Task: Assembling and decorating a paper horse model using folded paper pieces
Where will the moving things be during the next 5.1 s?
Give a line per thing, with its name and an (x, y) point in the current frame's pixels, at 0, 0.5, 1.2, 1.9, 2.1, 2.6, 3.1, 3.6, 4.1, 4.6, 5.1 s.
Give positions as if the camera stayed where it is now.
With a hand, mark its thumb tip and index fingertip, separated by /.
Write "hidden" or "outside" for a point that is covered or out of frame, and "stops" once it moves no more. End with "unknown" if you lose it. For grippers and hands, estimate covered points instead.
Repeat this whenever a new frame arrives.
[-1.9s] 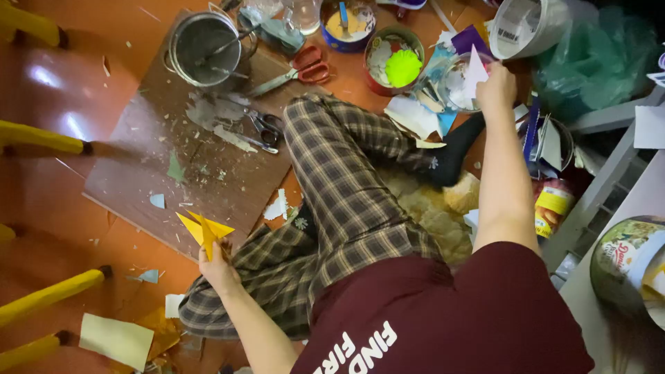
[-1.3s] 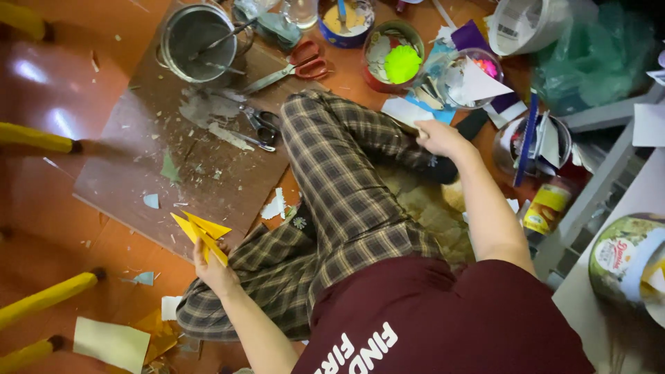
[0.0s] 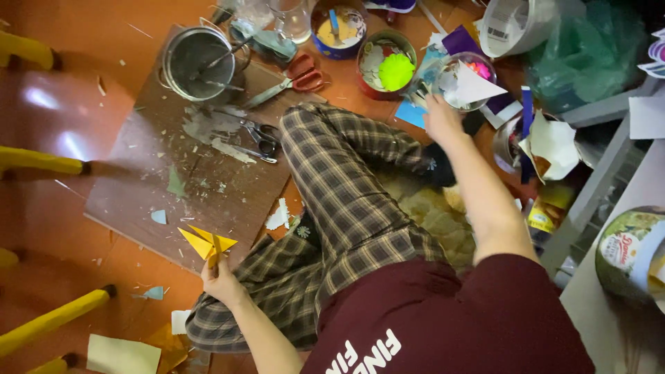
yellow folded paper piece: (216, 248) (222, 242) (231, 244) (230, 265) (223, 261) (210, 231) (224, 233) (233, 230) (233, 218) (239, 224) (210, 205)
small cream stapler: (419, 98) (419, 98) (419, 98) (419, 98) (419, 98) (419, 98) (419, 98) (427, 90) (289, 184) (255, 231) (261, 206)
left hand: (218, 256)/(213, 252) (224, 246)/(215, 243) (227, 260)/(225, 255) (236, 259)/(219, 254) (234, 260)/(219, 254) (232, 253)/(238, 253) (230, 255)/(238, 246) (234, 249)/(243, 250) (236, 241)/(239, 239) (233, 248)/(230, 242) (214, 232)/(206, 227)
right hand: (427, 116)/(427, 96) (381, 103)/(380, 89) (239, 223)/(237, 225) (245, 259)/(243, 253) (245, 257)/(244, 256) (234, 253)/(221, 239) (331, 136)/(326, 135) (426, 91)/(440, 78) (292, 193)/(282, 186) (246, 241)/(254, 235) (247, 205)/(242, 201)

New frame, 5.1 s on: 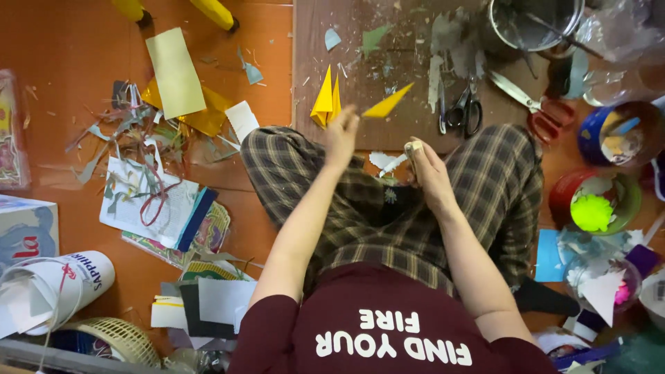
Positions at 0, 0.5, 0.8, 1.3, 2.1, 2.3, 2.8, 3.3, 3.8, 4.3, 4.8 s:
yellow folded paper piece: (387, 103) (373, 55) stops
yellow folded paper piece: (323, 96) (332, 84) (353, 97) (399, 155) (398, 161) (394, 166) (384, 170) (390, 162) (402, 136) (397, 145) (414, 153)
small cream stapler: (412, 158) (420, 160) (407, 164) (413, 187) (419, 194) (416, 196) (409, 197) (409, 186) (409, 173) (397, 168) (396, 165)
left hand: (358, 118)/(357, 107) (328, 105)/(326, 90) (341, 101)/(339, 86) (388, 165)/(388, 155) (384, 150)/(387, 156) (386, 156)/(386, 154) (383, 162)/(386, 151) (385, 160)/(389, 136) (381, 153)/(381, 155) (373, 158)/(377, 157) (381, 161)/(395, 149)
right hand: (417, 148)/(411, 138) (409, 151)/(409, 143) (403, 162)/(402, 158) (409, 159)/(407, 158) (415, 157)/(414, 158) (404, 164)/(404, 162) (386, 172)/(392, 170) (386, 177)/(390, 171) (401, 164)/(412, 146) (392, 170)/(396, 155) (388, 163)/(396, 171)

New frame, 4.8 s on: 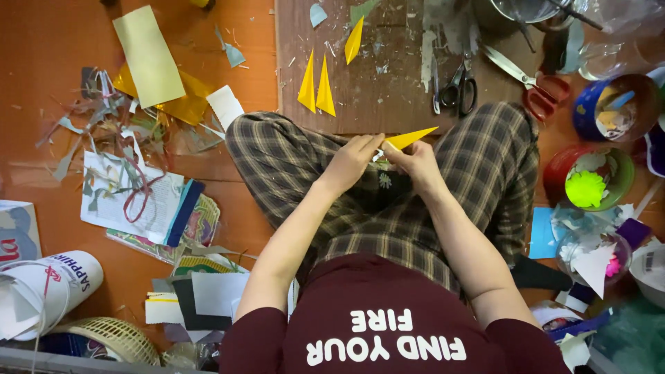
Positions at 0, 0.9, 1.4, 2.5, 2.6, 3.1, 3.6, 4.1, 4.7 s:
yellow folded paper piece: (407, 138) (398, 81) stops
yellow folded paper piece: (308, 84) (327, 73) (337, 94) (477, 196) (471, 198) (449, 178) (434, 187) (440, 184) (460, 160)
small cream stapler: (389, 152) (376, 145) (414, 125) (457, 194) (437, 198) (428, 194) (426, 202) (427, 193) (428, 181)
left hand: (373, 147)/(387, 135) (324, 93)/(312, 84) (319, 95)/(311, 74) (413, 166)/(412, 160) (419, 168)/(415, 163) (388, 150)/(392, 151) (396, 160)/(397, 148) (390, 159)/(395, 144) (392, 155)/(395, 155)
right hand: (380, 150)/(389, 158) (375, 142)/(384, 136) (400, 132)/(412, 118) (447, 175)/(448, 139) (417, 158)/(416, 158) (431, 151)/(426, 150) (402, 176)/(406, 169) (398, 173)/(401, 169) (405, 161)/(421, 146)

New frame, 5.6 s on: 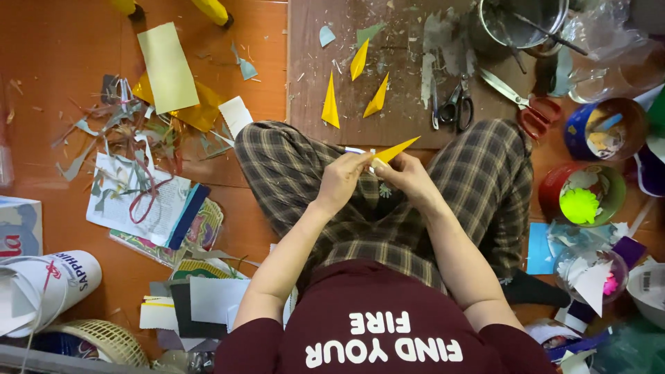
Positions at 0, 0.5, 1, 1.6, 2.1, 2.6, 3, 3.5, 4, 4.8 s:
yellow folded paper piece: (394, 151) (386, 125) (390, 107) stops
yellow folded paper piece: (330, 103) (330, 103) (350, 102) (400, 141) (391, 138) (393, 155) (382, 160) (393, 146) (384, 132) (410, 147)
small cream stapler: (377, 165) (398, 147) (401, 153) (400, 171) (402, 167) (403, 177) (398, 183) (404, 169) (411, 155) (386, 159)
left hand: (365, 161)/(375, 153) (369, 143)/(367, 128) (347, 104)/(345, 104) (382, 153)/(381, 146) (371, 139)/(369, 136) (376, 142)/(378, 147) (379, 150)/(381, 138) (385, 152)/(382, 122) (367, 142)/(366, 142) (376, 159)/(385, 149)
right hand: (375, 168)/(379, 168) (397, 148)/(403, 135) (392, 149)/(401, 148) (400, 146)/(400, 146) (403, 141)/(405, 139) (401, 148)/(400, 145) (384, 159)/(385, 157) (385, 158)/(386, 149) (433, 129)/(435, 114) (384, 160)/(391, 167)

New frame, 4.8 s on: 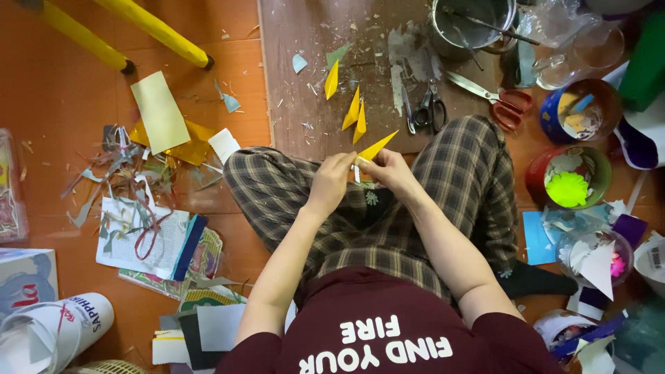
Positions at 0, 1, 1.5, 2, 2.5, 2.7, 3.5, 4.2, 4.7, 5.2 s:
yellow folded paper piece: (375, 148) (395, 178) (390, 185) (311, 129) (313, 123) (311, 117) (311, 120) (318, 124) (320, 168) (325, 186)
small cream stapler: (364, 164) (521, 178) stops
clear plastic tub of paper cutouts: (595, 257) (595, 257) (595, 257) (620, 251) (481, 124) (403, 98) (381, 104) stops
white triangular paper: (596, 267) (596, 267) (596, 267) (624, 268) (494, 136) (414, 104) (385, 104) stops
left hand: (349, 164)/(356, 154) (376, 193)/(381, 184) (376, 187)/(383, 181) (312, 137)/(318, 133) (313, 128)/(319, 124) (312, 124)/(317, 119) (313, 123)/(317, 118) (315, 130)/(317, 125) (321, 173)/(328, 171) (323, 191)/(329, 191)
right hand: (356, 164)/(365, 171) (486, 154)/(492, 140) (463, 186)/(465, 191) (600, 255)/(594, 256) (456, 164)/(452, 162) (391, 134)/(388, 126) (419, 11)/outside (428, 39)/(441, 19) (331, 177)/(326, 170) (332, 180)/(331, 182)

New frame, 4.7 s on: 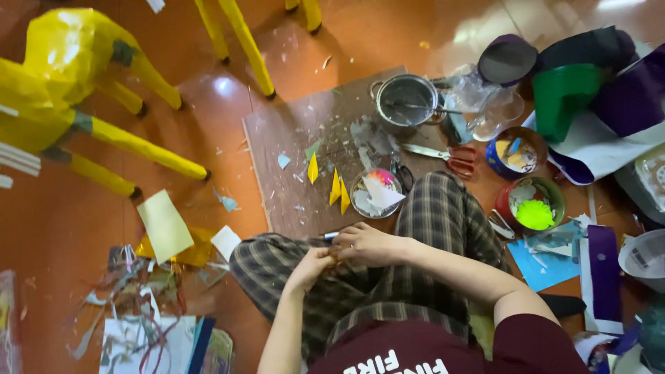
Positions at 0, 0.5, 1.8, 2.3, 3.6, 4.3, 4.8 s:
yellow folded paper piece: (335, 257) (343, 272) (324, 249) (322, 244) (336, 219) (332, 227) (333, 233)
small pale paper cutout: hidden hidden hidden (372, 182) (346, 222) (349, 227) (351, 231)
left hand: (335, 262)/(341, 258) (340, 279)/(346, 277) (322, 251)/(330, 250) (320, 248)/(328, 247) (335, 231)/(340, 224) stops
right hand: (348, 262)/(342, 256) (353, 263)/(352, 266) (363, 189)/(361, 186) (376, 190)/(374, 180) (353, 220)/(349, 213) (380, 190)/(378, 189) (348, 234)/(335, 223)

